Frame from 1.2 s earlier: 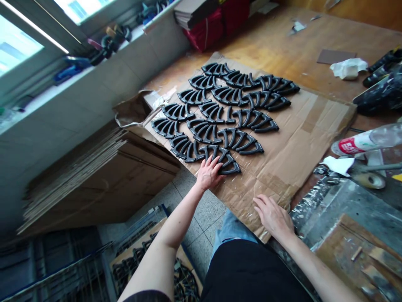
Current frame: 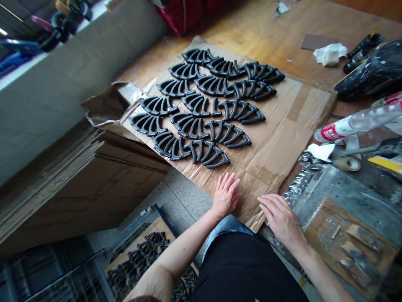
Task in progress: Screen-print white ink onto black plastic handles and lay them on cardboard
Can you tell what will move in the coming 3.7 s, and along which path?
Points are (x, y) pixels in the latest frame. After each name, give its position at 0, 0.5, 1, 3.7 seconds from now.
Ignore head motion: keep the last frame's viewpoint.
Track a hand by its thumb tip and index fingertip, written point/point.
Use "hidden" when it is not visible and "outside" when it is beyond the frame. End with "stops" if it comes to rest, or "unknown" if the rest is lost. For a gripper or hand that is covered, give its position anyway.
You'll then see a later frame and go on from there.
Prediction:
left hand: (239, 195)/(239, 180) (263, 201)/(265, 187) (284, 208)/(283, 190) unknown
right hand: (263, 206)/(256, 199) (398, 280)/(375, 260) outside outside

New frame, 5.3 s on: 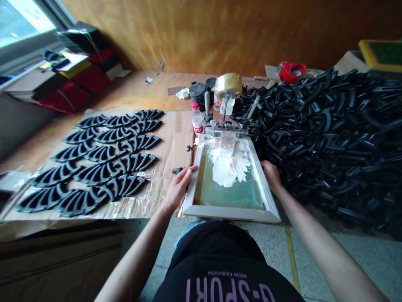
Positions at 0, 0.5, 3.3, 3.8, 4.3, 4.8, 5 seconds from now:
hinged printing screen with yellow-edged frame: (230, 178) (225, 174) (228, 177) (226, 175) (226, 175) (262, 145) (268, 121)
small squeegee block: (227, 144) (222, 168) (226, 146) (222, 168) (222, 173) (228, 119) (228, 119)
left hand: (192, 171)/(197, 168) (198, 181)/(195, 172) (192, 179)/(194, 174) (198, 185)/(194, 176) (198, 184)/(195, 176) (173, 134)/(191, 133) (176, 128)/(190, 125)
right hand: (256, 164)/(251, 161) (231, 178)/(228, 180) (258, 159)/(252, 153) (231, 181)/(228, 184) (225, 179)/(222, 177) (255, 147)/(255, 150) (232, 174)/(237, 172)

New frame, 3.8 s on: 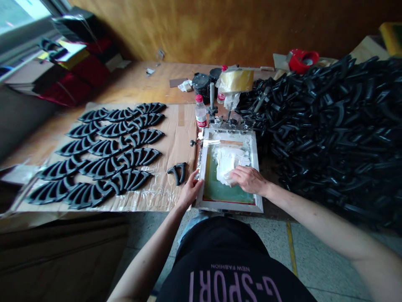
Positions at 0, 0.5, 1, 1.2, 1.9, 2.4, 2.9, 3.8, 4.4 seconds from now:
hinged printing screen with yellow-edged frame: (230, 170) (230, 171) (268, 139) (276, 115) (246, 120) stops
small squeegee block: (227, 164) (227, 168) (236, 108) stops
black plastic handle: (182, 172) (182, 172) (182, 172) (182, 172) (182, 172) (182, 172) (181, 171) (183, 166) (185, 164)
black plastic handle: hidden hidden (232, 173) (230, 171) (160, 183) (154, 177) (156, 174) (163, 170) (167, 167)
left hand: (203, 180)/(199, 171) (203, 179)/(200, 171) (179, 128)/(197, 127) (182, 121)/(196, 118) (176, 183)/(180, 189) (170, 180)/(173, 189) (170, 179)/(173, 187) (173, 172)/(173, 180) (175, 169)/(173, 177)
right hand: (236, 176)/(233, 179) (231, 174)/(227, 173) (262, 142)/(262, 145) (237, 170)/(242, 167) (192, 192)/(193, 189) (182, 181)/(181, 179) (181, 182)/(180, 175) (180, 177)/(180, 172) (182, 178)/(181, 172)

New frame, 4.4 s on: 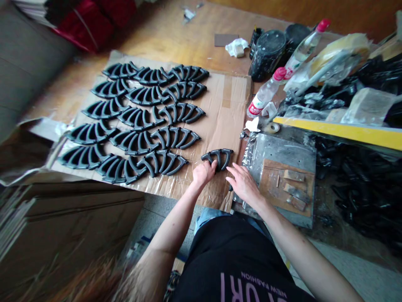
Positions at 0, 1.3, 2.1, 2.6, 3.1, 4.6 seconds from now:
hinged printing screen with yellow-edged frame: (342, 130) (342, 130) (342, 130) (342, 130) (326, 204) outside
black plastic handle: hidden (362, 214) (338, 211) (328, 204) hidden (377, 226)
left hand: (216, 161)/(209, 167) (221, 171)/(209, 172) (241, 181)/(236, 183) (320, 148)/(304, 145) (286, 184)/(276, 175) (360, 146)/(338, 144)
right hand: (228, 177)/(226, 168) (347, 217)/(351, 210) (332, 208)/(324, 203) (307, 190)/(296, 184) unknown

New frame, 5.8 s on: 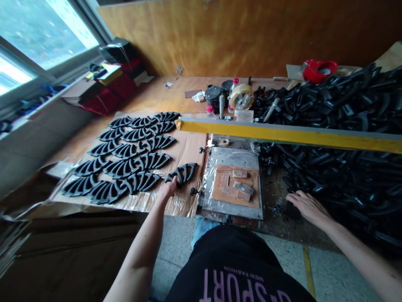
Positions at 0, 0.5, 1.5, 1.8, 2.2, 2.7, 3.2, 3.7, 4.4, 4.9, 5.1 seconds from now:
hinged printing screen with yellow-edged frame: (283, 135) (283, 135) (283, 135) (283, 135) (283, 135) (279, 138) (238, 184) (236, 181) (241, 185) (279, 123) (270, 122)
small squeegee block: (244, 117) (244, 117) hidden hidden hidden hidden (238, 154) (235, 177) (239, 147) stops
black plastic handle: (293, 201) (263, 178) (236, 181) (236, 181) (239, 182) (239, 182) hidden hidden hidden (237, 179) (233, 178)
right hand: (297, 204)/(286, 201) (271, 183)/(262, 175) (245, 182)/(241, 179) (246, 181)/(243, 181) (251, 174)/(248, 173) (266, 169)/(263, 169) (241, 160)/(241, 146) (245, 187)/(242, 191) (253, 142)/(255, 130) (242, 181)/(246, 183) (241, 182)/(243, 185)

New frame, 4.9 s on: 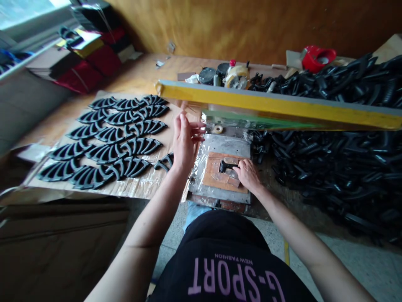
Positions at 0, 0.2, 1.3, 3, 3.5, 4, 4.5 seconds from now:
hinged printing screen with yellow-edged frame: (273, 107) (264, 106) stops
black plastic handle: (183, 157) (183, 157) (183, 157) (183, 157) (184, 157) (183, 157) (181, 125)
black plastic handle: (176, 159) (176, 159) (176, 159) (176, 159) (176, 158) (177, 158) (174, 123)
black plastic handle: (169, 161) (169, 161) (169, 161) (169, 161) (170, 160) (170, 159) (168, 123)
black plastic handle: (161, 165) (161, 165) (161, 165) (161, 165) (161, 164) (160, 162) (157, 121)
black plastic handle: (228, 166) (224, 164) (223, 177) (156, 173) (155, 170) (153, 168) (153, 125)
left hand: (186, 118)/(198, 119) (226, 172)/(228, 172) (227, 186)/(226, 193) (159, 170)/(160, 177) (181, 167)/(172, 163) (182, 167)/(177, 164) (176, 133)/(173, 129)
right hand: (233, 168)/(237, 170) (232, 168)/(234, 171) (223, 192)/(226, 193) (209, 199)/(207, 197) (208, 199)/(205, 199) (185, 171)/(181, 168) (171, 146)/(171, 140)

